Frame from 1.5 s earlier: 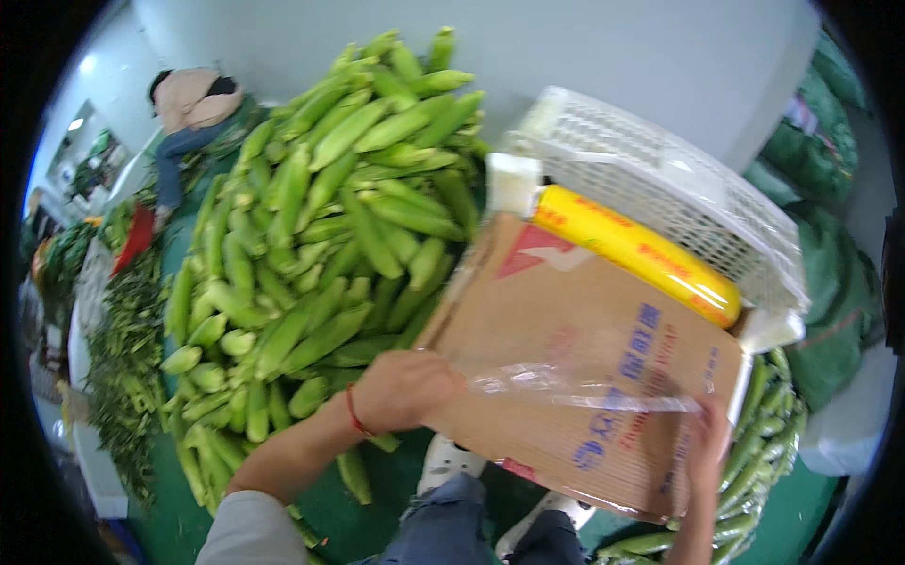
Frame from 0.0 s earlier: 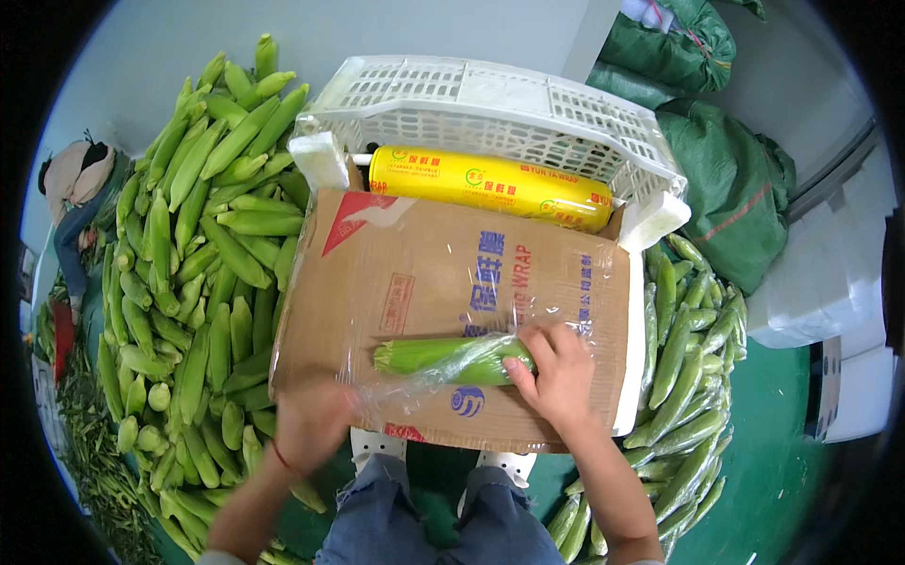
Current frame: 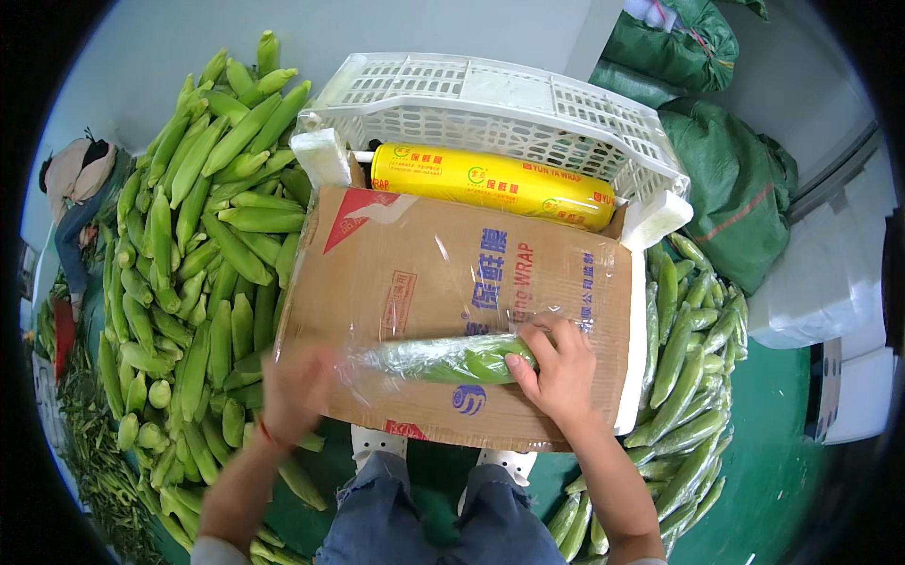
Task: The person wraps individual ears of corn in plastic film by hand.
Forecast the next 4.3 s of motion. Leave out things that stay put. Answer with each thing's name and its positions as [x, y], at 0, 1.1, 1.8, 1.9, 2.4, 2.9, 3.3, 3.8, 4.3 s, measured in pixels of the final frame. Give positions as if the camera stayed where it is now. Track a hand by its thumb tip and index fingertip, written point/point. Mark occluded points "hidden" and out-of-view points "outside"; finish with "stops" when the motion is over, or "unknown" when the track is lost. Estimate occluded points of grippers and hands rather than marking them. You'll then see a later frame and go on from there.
ear of corn in green husk: [460, 359] [466, 440] [586, 450] [606, 439] [660, 443] hidden hidden hidden hidden
ear of corn in green husk: hidden hidden hidden hidden hidden hidden [264, 394] [473, 397] [448, 357]
clear plastic film sheet: [438, 339] [435, 233] [435, 233] [435, 233] [435, 233] [445, 324] [446, 334] [475, 318] [446, 322]
left hand: [350, 383]/[345, 370] [465, 304]/[478, 257] [425, 451]/[446, 432] [483, 483]/[499, 437] [387, 321]/[390, 281] [301, 393]/[303, 388] [264, 381]/[248, 358] [407, 435]/[431, 392] [361, 415]/[353, 377]
right hand: [509, 355]/[524, 334] [500, 498]/[504, 448] [659, 422]/[656, 392] [638, 456]/[618, 388] [562, 447]/[586, 416] [616, 404]/[617, 410] [574, 443]/[577, 445] [574, 450]/[581, 446] [494, 360]/[516, 330]

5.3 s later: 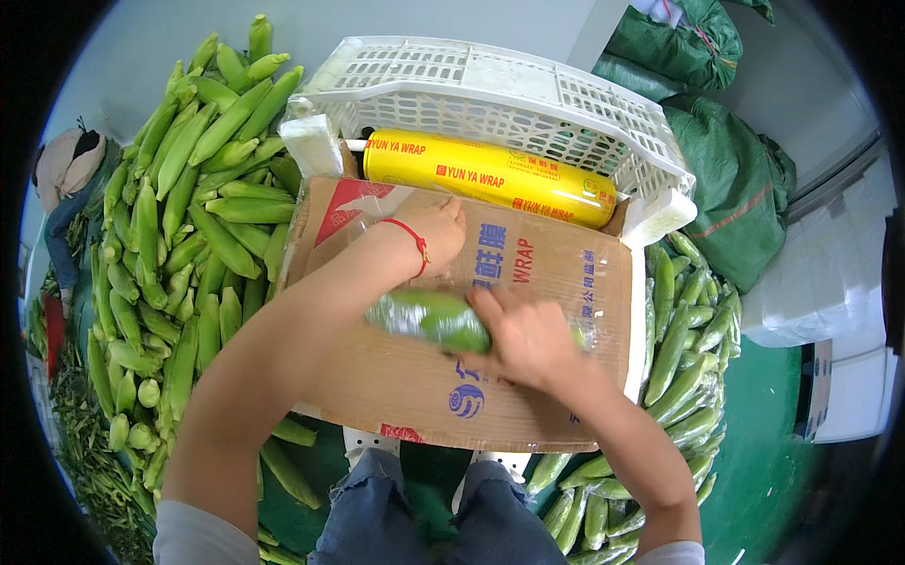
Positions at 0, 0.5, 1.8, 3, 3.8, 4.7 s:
ear of corn in green husk: [460, 322] [506, 441] hidden hidden hidden hidden
ear of corn in green husk: hidden hidden hidden [184, 373] [442, 360] [456, 296]
clear plastic film sheet: [460, 247] [431, 234] [431, 234] [459, 325] [436, 321] [453, 245]
left hand: [438, 266]/[454, 210] [479, 389]/[499, 321] [389, 322]/[388, 265] [191, 390]/[168, 374] [329, 421]/[320, 412] [437, 262]/[456, 207]
right hand: [461, 352]/[480, 301] [533, 427]/[464, 453] [568, 439]/[613, 395] [565, 452]/[571, 449] [473, 363]/[496, 336] [463, 334]/[483, 288]

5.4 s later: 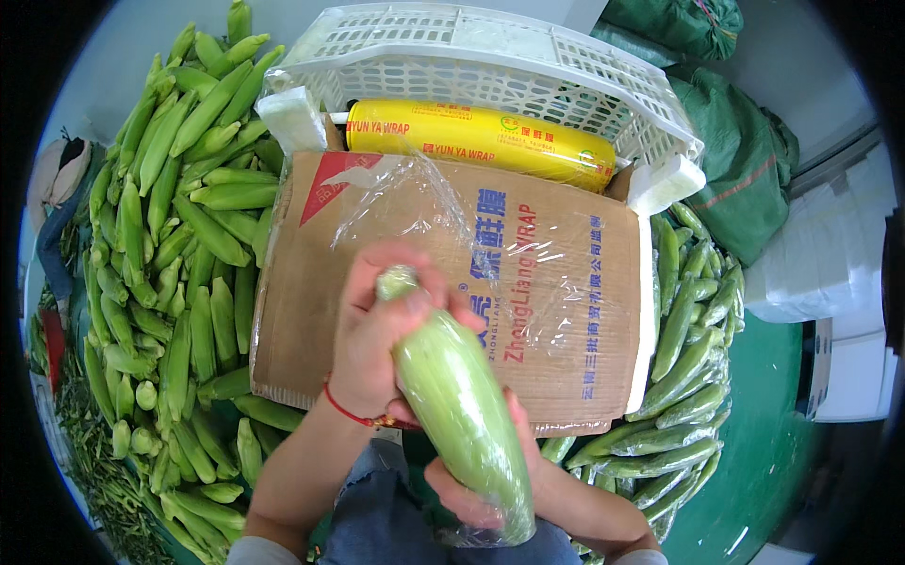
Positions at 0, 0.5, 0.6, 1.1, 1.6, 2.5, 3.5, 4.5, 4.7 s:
ear of corn in green husk: [458, 410] [545, 421] [602, 423] hidden hidden hidden hidden hidden hidden
ear of corn in green husk: hidden hidden hidden hidden hidden [280, 402] [466, 333] [541, 423] [502, 414]
clear plastic film sheet: [417, 212] [417, 212] [417, 212] [417, 212] [432, 293] [454, 309] [435, 253] [424, 205] [424, 205]
left hand: [403, 314]/[418, 261] [444, 492]/[448, 406] [496, 497]/[529, 432] [375, 334]/[378, 279] [270, 311]/[273, 307] [270, 448]/[250, 381] [444, 315]/[433, 297] [497, 377]/[514, 291] [469, 365]/[460, 276]
right hand: [518, 390]/[428, 452] [660, 327]/[653, 294] [667, 397]/[661, 352] [598, 413]/[633, 370] [633, 362]/[633, 366] [567, 438]/[573, 436] [501, 309]/[519, 317] [550, 433]/[525, 427] [534, 403]/[433, 476]

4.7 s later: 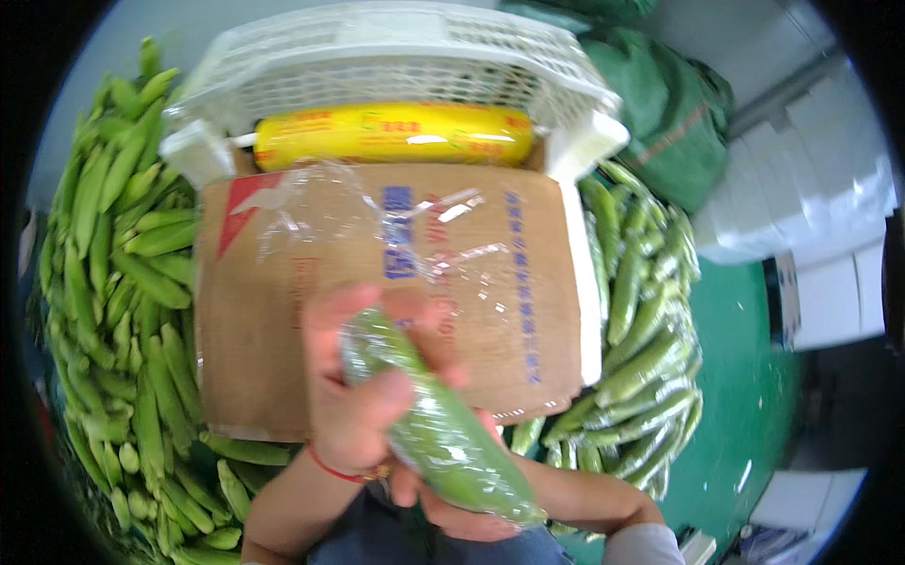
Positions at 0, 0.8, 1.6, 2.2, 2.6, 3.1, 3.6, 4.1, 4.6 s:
ear of corn in green husk: [436, 421] [581, 426] hidden hidden hidden hidden hidden hidden hidden
ear of corn in green husk: [247, 449] [247, 449] [247, 449] [247, 449] [247, 449] [259, 434] [249, 444] [226, 426] [236, 430]
yellow roll of plastic film: [393, 137] [393, 137] [393, 137] [404, 142] [373, 142] [387, 142] stops
clear plastic film sheet: [332, 212] [332, 212] [363, 217] [401, 202] [339, 340] [358, 301] stops
left hand: [384, 378]/[356, 287] [489, 469]/[491, 424] [251, 245]/[248, 236] [309, 199]/[302, 196] [288, 466]/[284, 451] [279, 436]/[274, 456] [252, 450]/[266, 445] [234, 458]/[251, 445] [243, 462]/[262, 450]
right hand: [475, 400]/[387, 491] [601, 453]/[556, 394] [507, 275]/[509, 268] [591, 257]/[590, 261] [517, 401]/[517, 395] [524, 387]/[524, 383] [524, 390]/[515, 373] [523, 391]/[514, 376] [522, 389]/[518, 380]

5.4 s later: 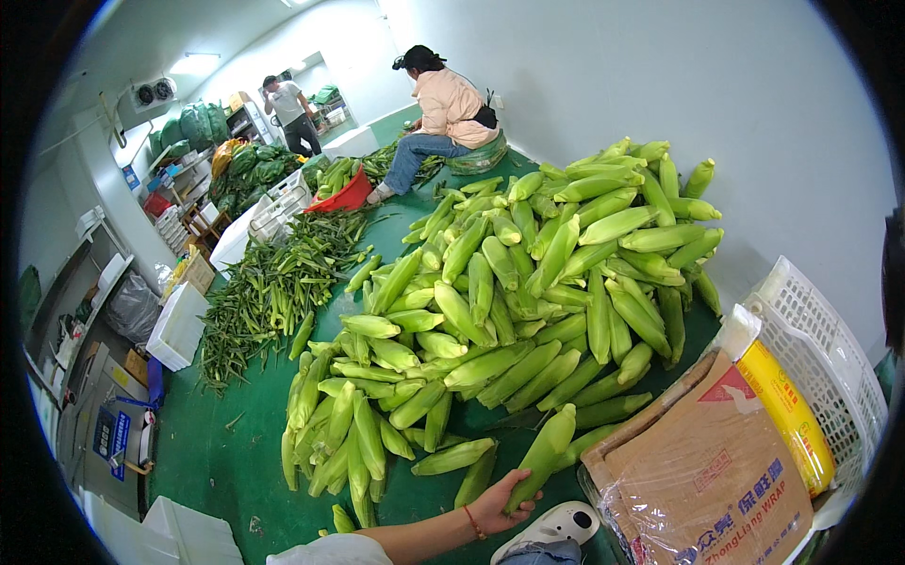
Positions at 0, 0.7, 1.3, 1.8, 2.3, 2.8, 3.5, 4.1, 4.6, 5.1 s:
ear of corn in green husk: [542, 456] [626, 491] [714, 522] [714, 517] [715, 519] [707, 520] [689, 544] [684, 549] [692, 522] outside
clear plastic film sheet: [693, 487] [686, 498] [718, 495] [706, 489] [716, 486] [706, 490] [709, 483] [706, 495] [722, 486] [728, 429]
left hand: [525, 472]/[540, 480] [577, 510]/[603, 473] [673, 530]/[712, 488] [637, 496]/[640, 491] [670, 468]/[670, 466] [629, 485]/[638, 485] [680, 539]/[694, 514] [671, 555]/[695, 527] [727, 470]/[759, 436] [745, 522]/[775, 497]
right hand: outside outside [717, 545]/[734, 536] [723, 534]/[738, 526] [724, 534]/[737, 526] [717, 539]/[733, 530] [701, 539]/[707, 553] outside/[704, 539] [676, 555]/[715, 528] outside

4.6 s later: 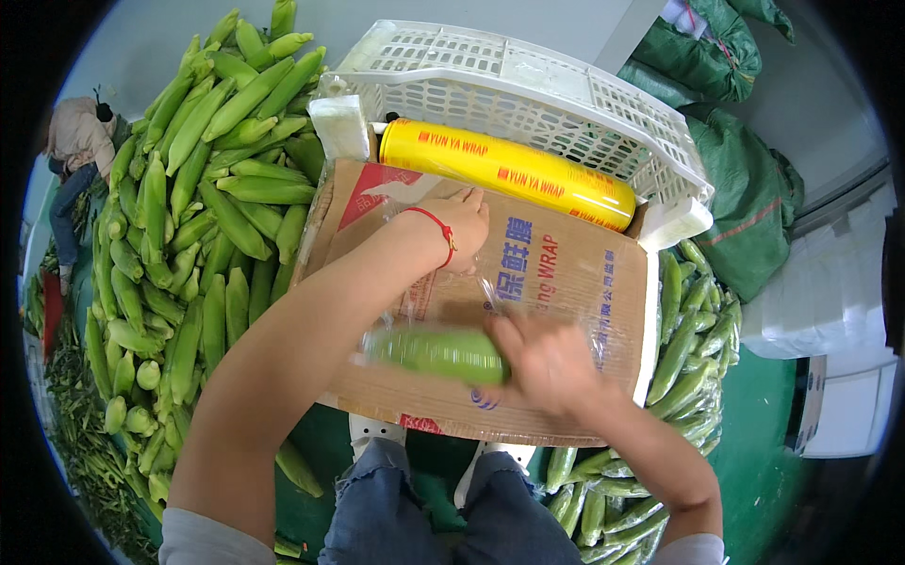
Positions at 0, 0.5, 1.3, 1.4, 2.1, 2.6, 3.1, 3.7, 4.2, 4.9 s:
ear of corn in green husk: [455, 355] [530, 429] [641, 446] [661, 406] hidden hidden hidden hidden hidden hidden
ear of corn in green husk: hidden hidden hidden hidden hidden hidden [232, 359] [485, 362] [481, 343] [465, 315]
clear plastic film sheet: [481, 275] [434, 219] [434, 219] [434, 219] [466, 236] [464, 324] [463, 319] [482, 294] [468, 274] [474, 256]
left hand: [463, 261]/[478, 202] [502, 345]/[527, 284] [554, 497]/[583, 439] [556, 487]/[588, 437] [348, 226]/[342, 216] [286, 377]/[272, 366] [251, 425]/[232, 399] [423, 396]/[426, 343] [442, 314]/[437, 310] [465, 254]/[484, 198]
right hand: [483, 391]/[499, 335] [551, 411]/[481, 456] [644, 471]/[641, 409] [665, 419]/[641, 385] [600, 314]/[602, 310] [577, 441]/[576, 436] [569, 456]/[571, 451] [532, 373]/[556, 347] [532, 345]/[548, 343] [485, 356]/[507, 305]

